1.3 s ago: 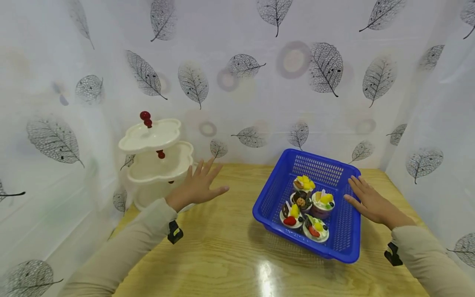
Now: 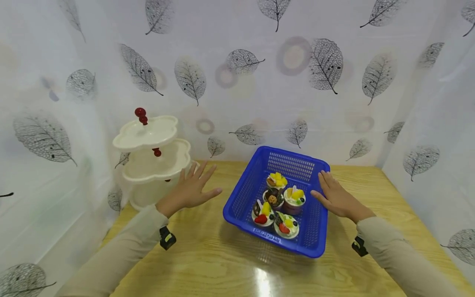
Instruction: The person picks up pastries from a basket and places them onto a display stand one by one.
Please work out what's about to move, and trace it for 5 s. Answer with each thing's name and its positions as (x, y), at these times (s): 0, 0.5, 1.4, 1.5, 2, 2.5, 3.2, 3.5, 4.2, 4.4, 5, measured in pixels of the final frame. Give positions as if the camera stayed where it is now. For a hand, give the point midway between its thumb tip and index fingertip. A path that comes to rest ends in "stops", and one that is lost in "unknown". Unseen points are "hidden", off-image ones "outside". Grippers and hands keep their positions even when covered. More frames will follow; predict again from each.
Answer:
blue plastic basket: (278, 200) (267, 199) (246, 197) stops
pink cream cake with strawberry and chocolate: (263, 215) (250, 214) (225, 212) (225, 212) (225, 210) (224, 210) (225, 210) (226, 210) (226, 210) (226, 207) (215, 186)
pink cream cake with strawberry slice: (286, 226) (274, 225) (247, 222) stops
cake with chocolate and cookie topping: (273, 199) (262, 198) (240, 196) stops
cream cake with yellow fruit and green leaf: (294, 200) (282, 199) (260, 197) stops
left hand: (218, 177) (215, 180) (220, 188) (220, 191) (223, 208) (223, 211) (225, 212) (226, 212) (227, 212) (226, 210) (213, 186)

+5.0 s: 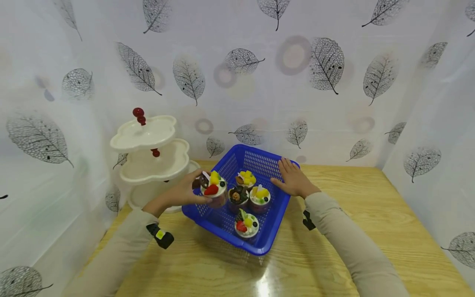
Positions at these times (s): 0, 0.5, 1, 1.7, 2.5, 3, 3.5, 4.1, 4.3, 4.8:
pink cream cake with strawberry and chocolate: (214, 188) (192, 154) (166, 130) (156, 118) (154, 125) stops
left hand: (212, 188) (190, 153) (164, 129) (152, 116) (150, 123) (151, 123) (149, 123) (168, 132) (189, 152) (231, 207)

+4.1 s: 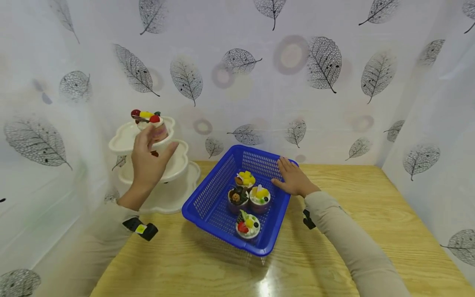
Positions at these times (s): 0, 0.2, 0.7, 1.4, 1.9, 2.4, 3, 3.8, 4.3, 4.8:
pink cream cake with strawberry slice: (248, 226) (248, 226) (248, 226) (248, 226) (248, 225) (249, 226) (244, 213) (190, 169) (152, 145) (120, 128)
left hand: (166, 134) (187, 153) (229, 207) (242, 223) (246, 226) (246, 228) (241, 213) (184, 170) (148, 145) (114, 127)

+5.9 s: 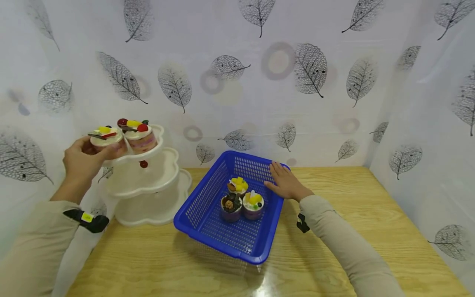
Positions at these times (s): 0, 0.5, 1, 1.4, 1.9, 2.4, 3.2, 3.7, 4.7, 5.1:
left hand: (103, 140) (103, 143) (103, 142) (98, 140) (109, 135) (177, 159) (225, 198) (228, 202) (231, 205) (230, 201)

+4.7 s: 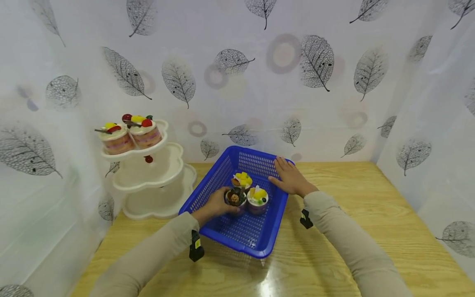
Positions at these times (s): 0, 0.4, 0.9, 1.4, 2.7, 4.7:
cake with chocolate and cookie topping: (235, 199) (234, 196) (223, 183) (210, 173) (175, 161) (164, 161)
left hand: (235, 200) (234, 196) (223, 182) (210, 173) (172, 161) (164, 163)

